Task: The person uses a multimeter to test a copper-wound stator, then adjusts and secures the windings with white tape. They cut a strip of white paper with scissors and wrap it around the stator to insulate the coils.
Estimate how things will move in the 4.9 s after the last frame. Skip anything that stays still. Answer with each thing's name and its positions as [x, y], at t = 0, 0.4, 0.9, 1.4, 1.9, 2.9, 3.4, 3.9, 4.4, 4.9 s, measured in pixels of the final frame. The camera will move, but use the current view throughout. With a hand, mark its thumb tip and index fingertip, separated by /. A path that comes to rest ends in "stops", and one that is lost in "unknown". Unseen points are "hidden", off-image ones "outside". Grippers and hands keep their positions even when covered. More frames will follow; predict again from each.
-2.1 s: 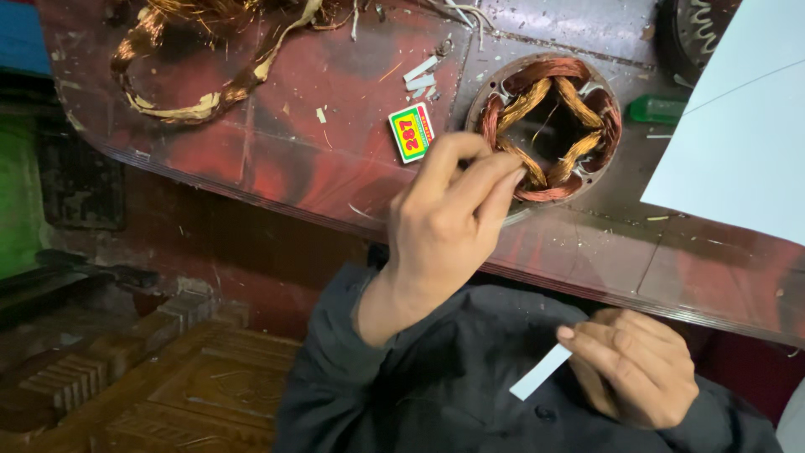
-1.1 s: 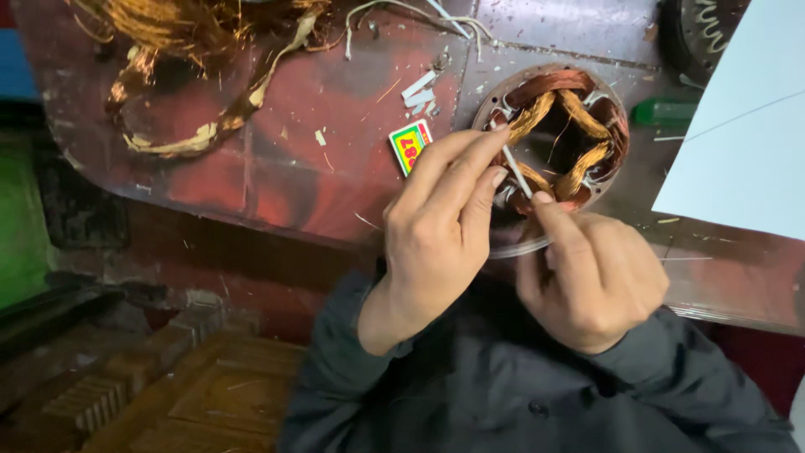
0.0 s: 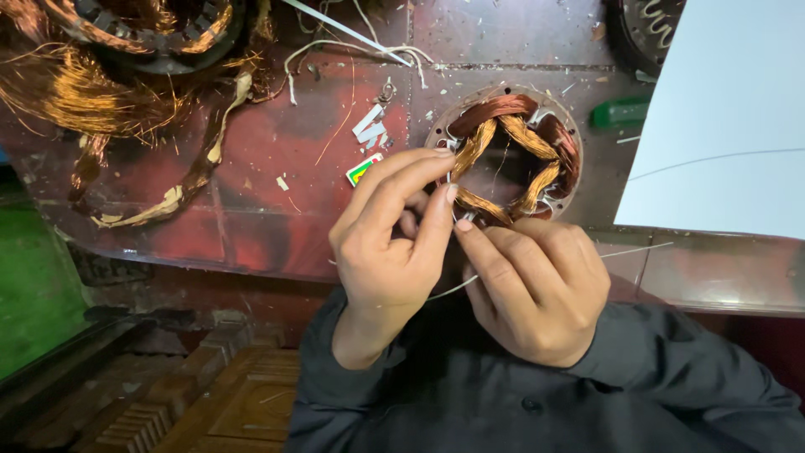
white paper strip: [469, 279] [476, 272] [490, 243] [480, 238] [486, 247] [534, 223] [524, 228] [554, 210] [556, 214] [569, 219]
left hand: [446, 185]/[442, 159] [441, 179]/[441, 151] [434, 183]/[434, 157] [444, 172]/[448, 150] [450, 172]/[449, 158] [464, 189]/[454, 161] [477, 227]/[461, 201] [500, 255]/[518, 227] [507, 256]/[525, 233] [511, 268]/[530, 238]
right hand: [476, 250]/[464, 217] [477, 241]/[464, 212] [479, 249]/[474, 222] [471, 238]/[470, 211] [487, 252]/[481, 227] [551, 236]/[550, 210] [549, 231]/[534, 215] [590, 231]/[612, 198] [580, 204]/[626, 179] [600, 203]/[631, 187]

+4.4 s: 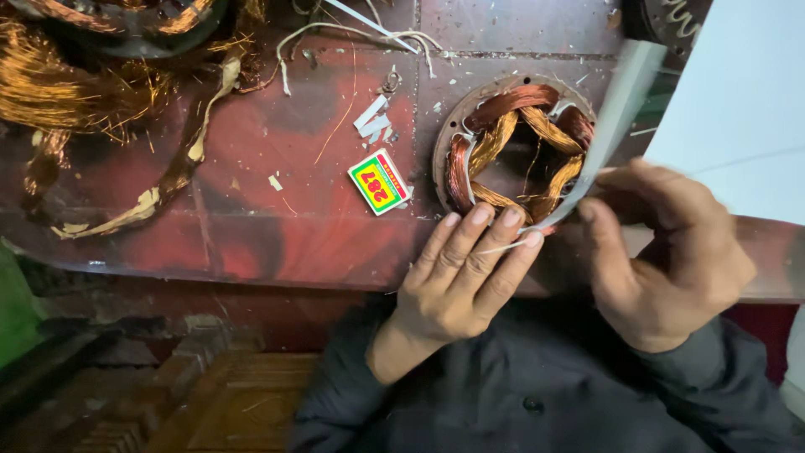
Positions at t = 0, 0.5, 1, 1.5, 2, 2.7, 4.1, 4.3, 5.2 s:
copper-wound stator: [517, 154] [522, 156] [522, 155] [523, 156] [519, 156] [519, 155] [499, 178] [507, 180] [519, 183]
white paper strip: [566, 208] [578, 212] [577, 212] [573, 209] [570, 208] [573, 204] [546, 229] [553, 229] [477, 202]
left hand: [512, 252]/[533, 228] [516, 264]/[538, 233] [519, 259]/[539, 232] [525, 262]/[541, 233] [519, 266]/[541, 234] [521, 250]/[536, 226] [525, 271]/[527, 224] [523, 270]/[541, 230] [525, 283]/[554, 247]
right hand: [591, 198]/[642, 171] [610, 196]/[641, 179] [612, 199]/[640, 190] [599, 181]/[621, 169] [614, 168]/[621, 160] [601, 166]/[612, 152] [573, 225]/[593, 181] [576, 190]/[603, 147] [601, 184]/[621, 195]

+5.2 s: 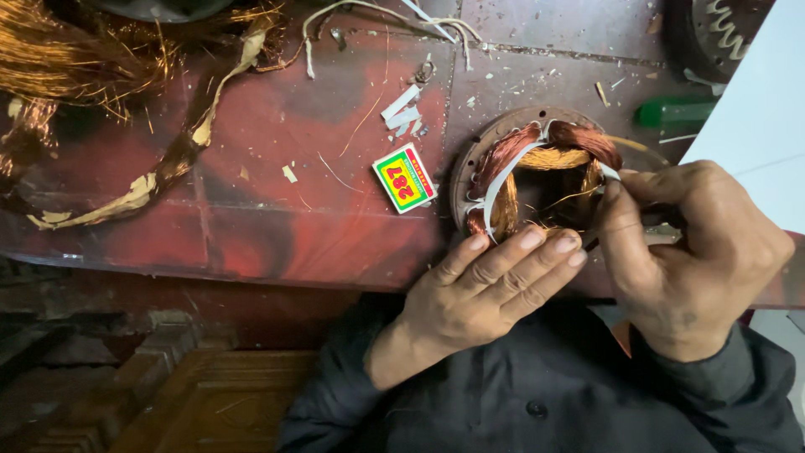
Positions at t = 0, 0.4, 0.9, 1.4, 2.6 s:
white paper strip: [493, 201] [492, 203] [488, 205] [555, 256] [522, 239]
left hand: [537, 285]/[570, 251] [535, 283]/[571, 248] [534, 283]/[570, 247] [523, 297]/[547, 273] [511, 230]/[454, 160]
right hand: [625, 189]/[644, 201] [618, 183]/[644, 196] [610, 182]/[640, 180] [581, 194]/[613, 174] [538, 249]/[553, 184]

